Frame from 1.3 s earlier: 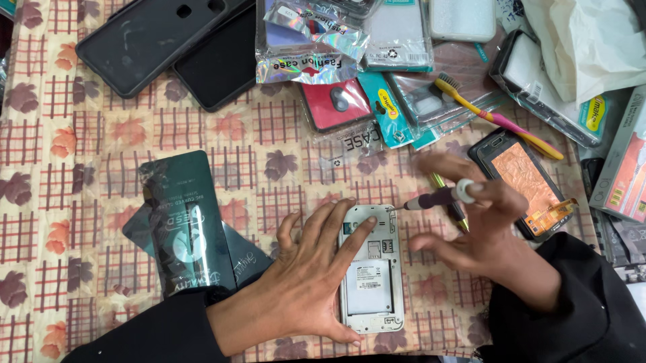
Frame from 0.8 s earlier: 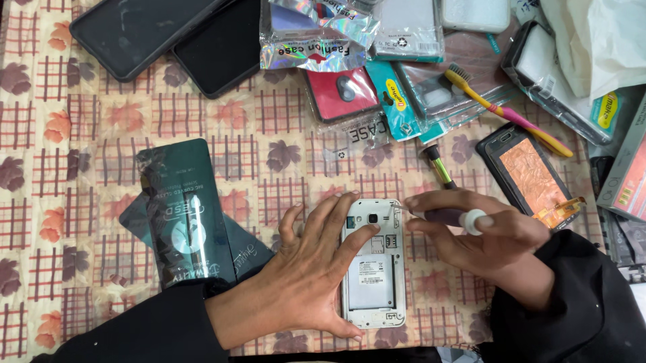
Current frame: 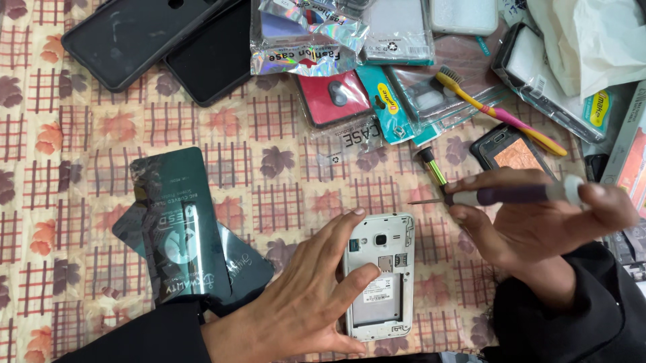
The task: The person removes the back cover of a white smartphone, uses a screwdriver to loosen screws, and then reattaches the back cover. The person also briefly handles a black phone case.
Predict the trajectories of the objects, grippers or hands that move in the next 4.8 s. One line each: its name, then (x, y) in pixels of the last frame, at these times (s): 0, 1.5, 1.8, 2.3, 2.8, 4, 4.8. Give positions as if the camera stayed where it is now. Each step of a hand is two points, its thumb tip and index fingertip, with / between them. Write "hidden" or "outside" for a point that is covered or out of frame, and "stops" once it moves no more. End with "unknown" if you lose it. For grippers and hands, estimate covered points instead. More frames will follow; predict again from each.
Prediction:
white smartphone body: (380, 276) (371, 262) (364, 250) (362, 243) (363, 237) (385, 251) (389, 254)
copper-backed display panel: (513, 156) (548, 167) (498, 131) (493, 168) (502, 144) (399, 204) (404, 197)
purple and white screwdriver: (505, 195) (421, 175) stops
left hand: outside/(383, 270) (344, 260)/(329, 191) (337, 257)/(320, 181) (340, 255)/(336, 201) (339, 253)/(334, 199) (347, 263)/(348, 216) (346, 263)/(339, 204)
right hand: (460, 200)/(551, 180) (535, 143)/(565, 109) (530, 151)/(575, 90) (506, 179)/(515, 127) (512, 169)/(523, 146) (429, 268)/(410, 215) (436, 271)/(414, 210)

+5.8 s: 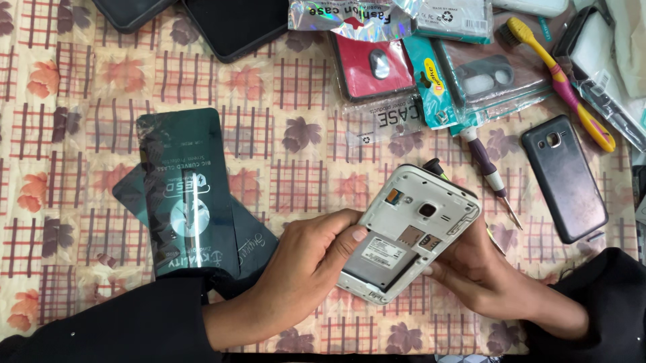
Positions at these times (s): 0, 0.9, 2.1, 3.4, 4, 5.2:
white smartphone body: (406, 235) (411, 254) (401, 280) (392, 297) (385, 298) (388, 308)
left hand: (368, 228)/(373, 232) (377, 256)/(368, 270) (377, 251)/(372, 250) (386, 263)/(372, 263) (381, 252)/(377, 255) (384, 273)/(378, 271)
right hand: (435, 270)/(448, 197) (445, 260)/(446, 220) (433, 300)/(426, 242) (442, 273)/(429, 266) (434, 275)/(416, 261) (423, 302)/(417, 288)

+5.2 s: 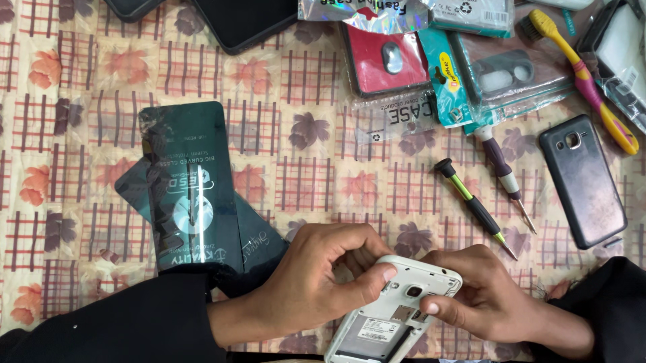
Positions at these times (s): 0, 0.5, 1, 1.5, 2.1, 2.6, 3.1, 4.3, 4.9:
white smartphone body: (392, 311) (423, 224) (441, 203) (412, 177) (400, 188) (393, 200) (384, 214) (391, 217) (402, 217)
black phone back cover: (583, 182) (583, 182) (583, 182) (580, 172) (552, 180) (431, 215) (426, 224) (411, 241) (411, 250)
left hand: (389, 276)/(383, 273) (386, 261)/(392, 254) (387, 270)/(379, 269) (381, 250)/(386, 231) (385, 266)/(384, 207) (398, 282)/(398, 227) (399, 282)/(388, 215) (371, 291)/(370, 227) (366, 298)/(368, 244)
right hand: (428, 305)/(422, 290) (442, 286)/(429, 243) (446, 254)/(445, 221) (550, 189)/(614, 136) (566, 174)/(601, 116) (436, 196)/(462, 157) (427, 206)/(470, 150) (435, 219)/(459, 157) (441, 227)/(450, 169)

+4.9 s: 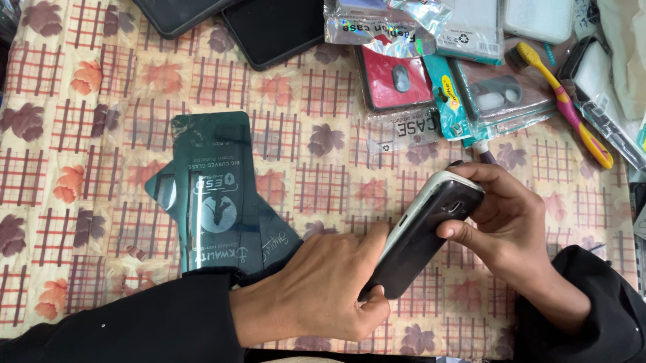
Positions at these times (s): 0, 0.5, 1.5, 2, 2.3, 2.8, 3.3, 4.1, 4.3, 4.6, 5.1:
white smartphone body: (407, 219) (416, 226) (403, 217) (398, 212) (370, 192) (375, 205) (396, 249) (377, 240) (380, 241) (414, 247) (413, 262)
black phone back cover: (422, 239) (431, 243) (408, 218) (400, 213) (370, 193) (382, 204) (401, 242) (386, 233) (389, 235) hidden hidden
copper-backed display panel: hidden hidden hidden hidden hidden hidden hidden hidden hidden (416, 250) (415, 265)
left hand: (374, 293)/(374, 244) (401, 294)/(383, 242) (390, 245)/(391, 219) (395, 271)/(390, 217) (387, 249)/(375, 208) (396, 274)/(404, 245) (403, 317)/(382, 166) (407, 293)/(378, 193) (411, 291)/(380, 191) (398, 256)/(398, 230) (388, 242)/(392, 236)
right hand: (442, 228)/(450, 176) (448, 231)/(451, 193) (454, 189)/(435, 197) (424, 232)/(420, 234) (401, 268)/(409, 257) (441, 245)/(420, 233) (453, 200)/(419, 211) (371, 282)/(379, 233) (388, 271)/(392, 240) (450, 216)/(439, 199) (423, 201)/(430, 216)

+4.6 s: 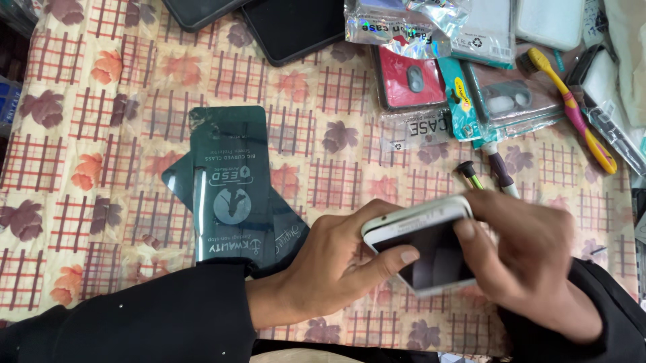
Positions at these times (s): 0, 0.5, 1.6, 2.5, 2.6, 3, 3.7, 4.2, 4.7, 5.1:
white smartphone body: (426, 247) (423, 262) (410, 205) (399, 205) (388, 201) (396, 213) (408, 241) (431, 289) (418, 256) (420, 252)
black phone back cover: hidden hidden hidden (437, 194) (429, 192) (427, 218) (422, 240) (437, 289) (431, 248) (434, 247)
copper-backed display panel: (428, 250) (425, 265) (412, 206) hidden hidden hidden hidden hidden hidden hidden
left hand: (411, 255)/(410, 230) (401, 242)/(402, 236) (371, 194)/(379, 172) (389, 217)/(371, 144) (393, 231)/(357, 127) (404, 262)/(378, 150) (418, 294)/(389, 176) (441, 350)/(428, 231) (428, 313)/(392, 199) (416, 296)/(392, 205)
right hand: (463, 217)/(452, 201) (435, 202)/(441, 217) (423, 230)/(447, 215) (453, 201)/(437, 183) (439, 214)/(432, 188) (417, 267)/(409, 196) (405, 287)/(404, 254) (442, 216)/(434, 188) (420, 306)/(410, 251) (404, 302)/(414, 279)

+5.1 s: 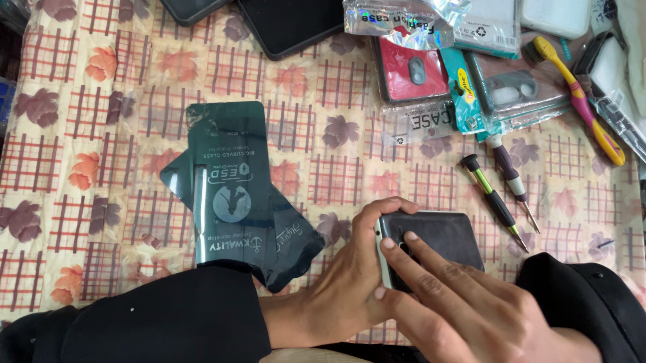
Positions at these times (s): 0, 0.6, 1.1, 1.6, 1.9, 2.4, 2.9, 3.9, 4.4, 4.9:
white smartphone body: (419, 254) (417, 257) (407, 226) (404, 248) (409, 255) (391, 242) (385, 232) (386, 228) stops
black phone back cover: (432, 250) (432, 237) outside (600, 191) stops
green and black screwdriver: (494, 200) (494, 200) (494, 200) (494, 200) (497, 176) (540, 243) (475, 288) (491, 303) (488, 302) (493, 320)
left hand: (417, 299)/(390, 207) (424, 305)/(399, 209) (385, 231)/(382, 143) (395, 242)/(398, 163) (391, 249)/(404, 192) (387, 241)/(394, 195) (380, 290)/(394, 185) (386, 284)/(394, 183) stops
right hand: (404, 306)/(413, 282) (442, 262)/(437, 236) (635, 156)/(638, 130) (493, 236)/(508, 200) (486, 207)/(508, 150) (487, 268)/(600, 210) (522, 295)/(454, 286) (509, 319)/(469, 295) (522, 320)/(471, 296) (530, 336)/(451, 307)

